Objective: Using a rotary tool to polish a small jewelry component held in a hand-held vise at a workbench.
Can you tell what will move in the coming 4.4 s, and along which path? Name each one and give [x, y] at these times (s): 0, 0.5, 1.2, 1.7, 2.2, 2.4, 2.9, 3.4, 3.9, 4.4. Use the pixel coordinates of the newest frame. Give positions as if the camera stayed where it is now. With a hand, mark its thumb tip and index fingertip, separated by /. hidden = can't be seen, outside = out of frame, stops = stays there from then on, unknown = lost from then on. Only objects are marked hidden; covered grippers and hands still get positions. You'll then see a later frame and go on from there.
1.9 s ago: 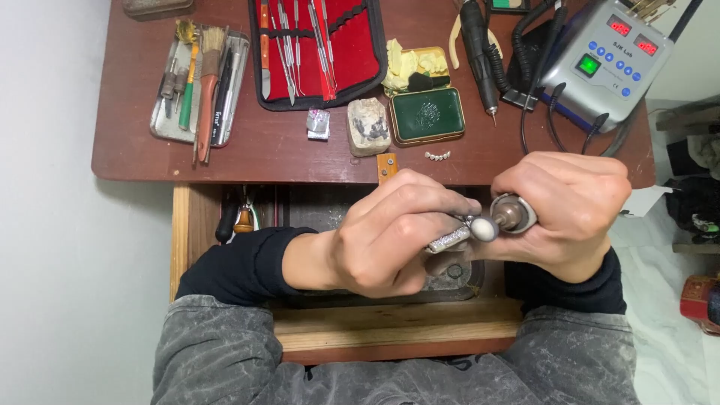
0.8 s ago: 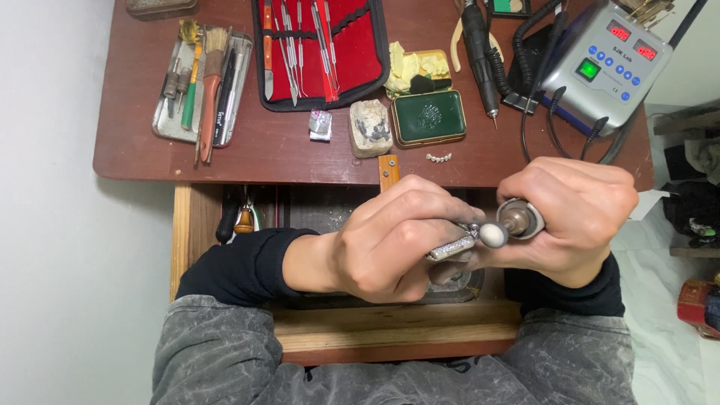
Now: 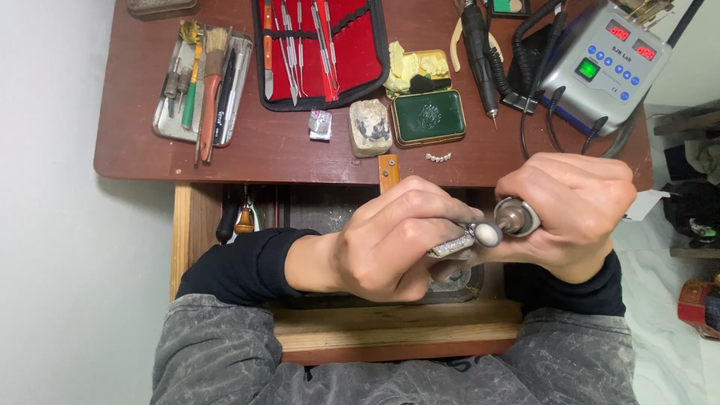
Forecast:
silver bracelet with rectangular clasp: [452, 246] [453, 248] [449, 248] [449, 250] [451, 259] [451, 260] [454, 235] [469, 214] [453, 211] [464, 216]
rotary handpiece with polishing wheel: [513, 218] [513, 220] [509, 228] [509, 229] [523, 230] [522, 230] [548, 278] [565, 273] [561, 248] [552, 253]
left hand: [454, 236]/[461, 233] [451, 239]/[460, 236] [459, 248]/[458, 236] [456, 247]/[457, 241] [459, 254]/[460, 244] [433, 261]/[460, 242] [462, 244]/[472, 220] [464, 224]/[478, 178] [461, 223]/[455, 214] [467, 232]/[461, 216]
right hand: [453, 257]/[505, 201] [459, 257]/[504, 201] [462, 259]/[502, 207] [464, 261]/[500, 205] [475, 263]/[511, 206] [468, 267]/[512, 205] [478, 250]/[489, 218] [487, 241]/[507, 220] [476, 212]/[506, 200] [476, 244]/[499, 200]

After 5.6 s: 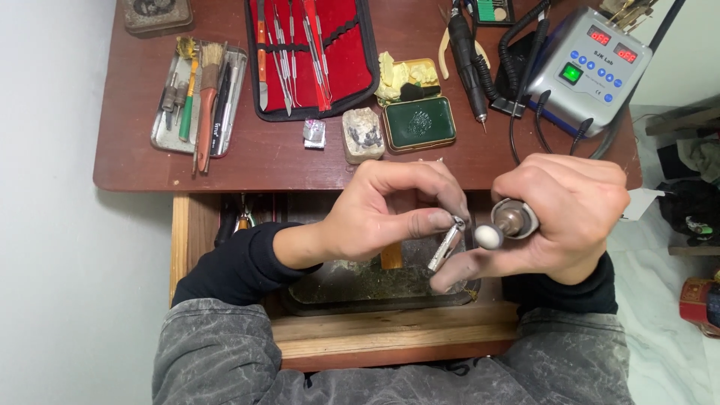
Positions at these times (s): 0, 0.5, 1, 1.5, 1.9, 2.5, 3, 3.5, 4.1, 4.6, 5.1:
silver bracelet with rectangular clasp: [447, 246] [445, 228] [460, 218] [473, 207] [463, 227] [476, 224] [463, 235] [452, 249] [442, 263] [443, 251] [449, 226]
rotary handpiece with polishing wheel: [512, 219] [525, 242] [530, 265] [526, 280] [530, 261] [539, 267] [518, 280] [525, 270] [500, 233] [512, 229] [523, 225]
left hand: [448, 222]/[461, 213] [441, 204]/[443, 190] [445, 197]/[446, 187] [448, 201]/[459, 186] [444, 200]/[452, 194] [457, 217]/[456, 200] [435, 224]/[443, 207] [436, 233]/[445, 217] [445, 246]/[447, 226] [456, 233]/[471, 218] [455, 234]/[468, 221]
right hand: [432, 290]/[505, 196] [447, 251]/[474, 192] [432, 299]/[480, 211] [459, 221]/[489, 214] [442, 303]/[513, 231] [458, 248]/[487, 206] [436, 258]/[472, 224] [451, 346]/[500, 244] [433, 308]/[489, 212] [444, 274]/[502, 207] [452, 248]/[508, 205]

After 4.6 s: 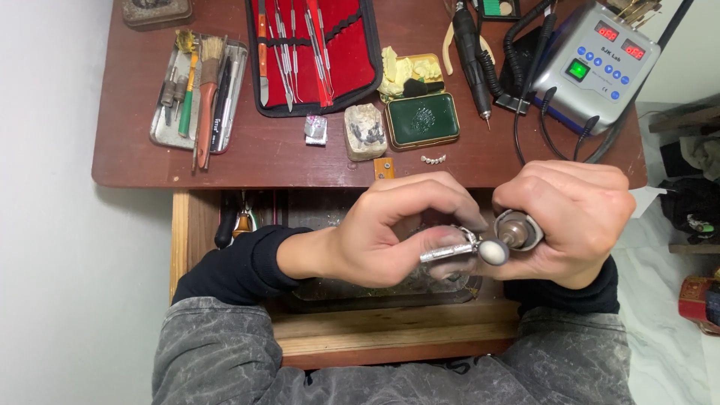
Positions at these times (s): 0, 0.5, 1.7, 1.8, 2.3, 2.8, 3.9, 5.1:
silver bracelet with rectangular clasp: [447, 252] [452, 226] [456, 222] [451, 228] [457, 217] [485, 244] [437, 223] [446, 245]
rotary handpiece with polishing wheel: [516, 231] [528, 227] [553, 238] [548, 241] [548, 237] [561, 282] [522, 224] [506, 230]
left hand: [459, 234]/[475, 219] [458, 234]/[471, 221] [464, 240]/[469, 183] [463, 244]/[470, 187] [458, 230]/[473, 175] [460, 226]/[466, 214] [451, 250]/[432, 228] [460, 258]/[438, 243]
right hand: [447, 275]/[506, 208] [455, 249]/[513, 206] [480, 224]/[489, 210] [474, 239]/[481, 213] [478, 226]/[487, 215] [488, 254]/[487, 223] [443, 283]/[513, 205] [439, 297]/[507, 221]

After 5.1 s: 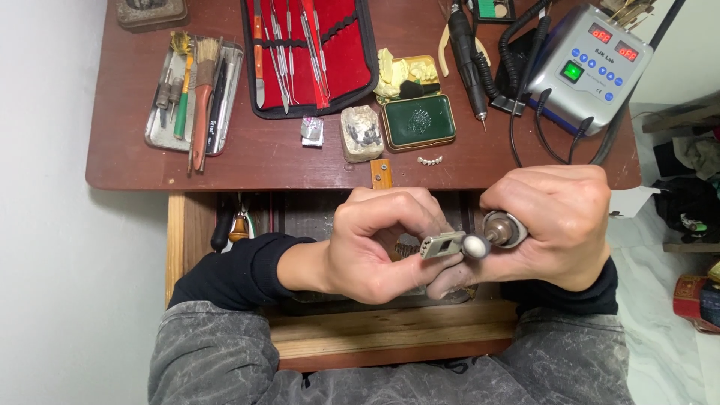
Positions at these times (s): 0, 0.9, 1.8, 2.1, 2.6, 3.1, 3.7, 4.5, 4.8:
silver bracelet with rectangular clasp: [442, 245] [466, 220] [466, 220] [465, 216] [464, 216] [458, 213] [466, 222] [460, 216] [462, 218]
right hand: [436, 297]/[503, 220] [441, 294]/[499, 225] [434, 276]/[498, 223] [435, 277]/[499, 223] [437, 274]/[505, 228] [430, 279]/[501, 217] [428, 291]/[495, 223] [440, 273]/[491, 220] [439, 274]/[499, 228]

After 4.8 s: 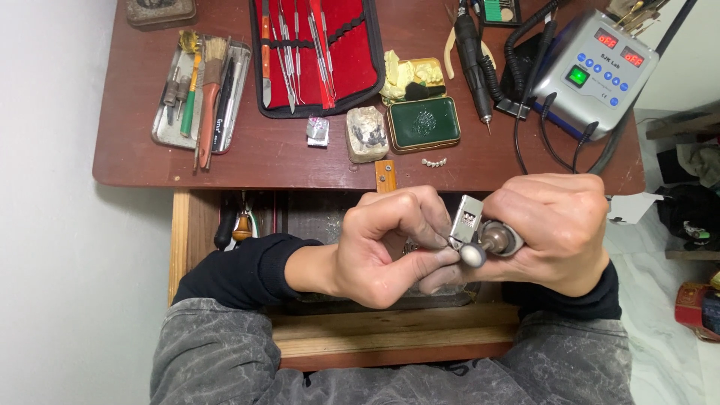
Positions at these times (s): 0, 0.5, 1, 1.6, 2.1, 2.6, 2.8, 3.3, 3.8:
right hand: [443, 276]/[503, 231] [430, 288]/[502, 225] [446, 283]/[496, 225] [441, 281]/[493, 226] [441, 270]/[502, 234] [450, 282]/[497, 226] [446, 279]/[495, 226] [439, 284]/[492, 229] [435, 295]/[489, 234]

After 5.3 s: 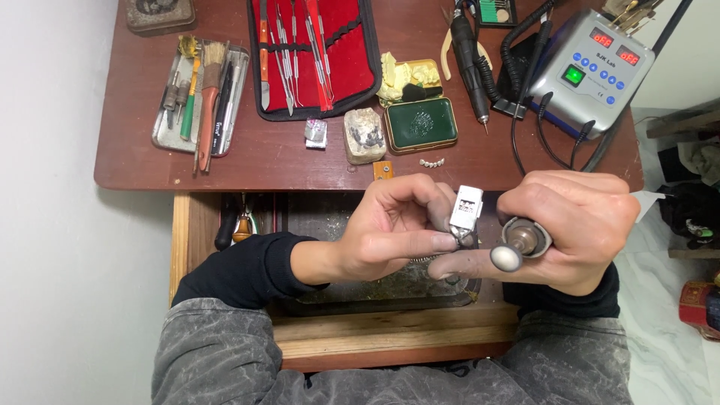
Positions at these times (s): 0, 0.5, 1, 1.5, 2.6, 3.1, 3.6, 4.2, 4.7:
rotary handpiece with polishing wheel: [524, 237] [498, 230] [493, 230] [488, 228] [495, 235] [495, 234] [492, 234] [490, 231] [501, 235]
left hand: [450, 243]/[438, 227] [442, 239]/[422, 206] [438, 242]/[405, 221] [438, 239]/[397, 224] [438, 240]/[399, 223] [437, 242]/[400, 220] [441, 245]/[397, 223] [440, 243]/[397, 221] [436, 239]/[402, 217]
right hand: [435, 277]/[509, 219] [426, 279]/[492, 214] [420, 283]/[493, 218] [427, 276]/[486, 211] [437, 275]/[491, 214] [433, 278]/[491, 214] [432, 275]/[487, 215] [428, 274]/[489, 215] [423, 289]/[494, 219]

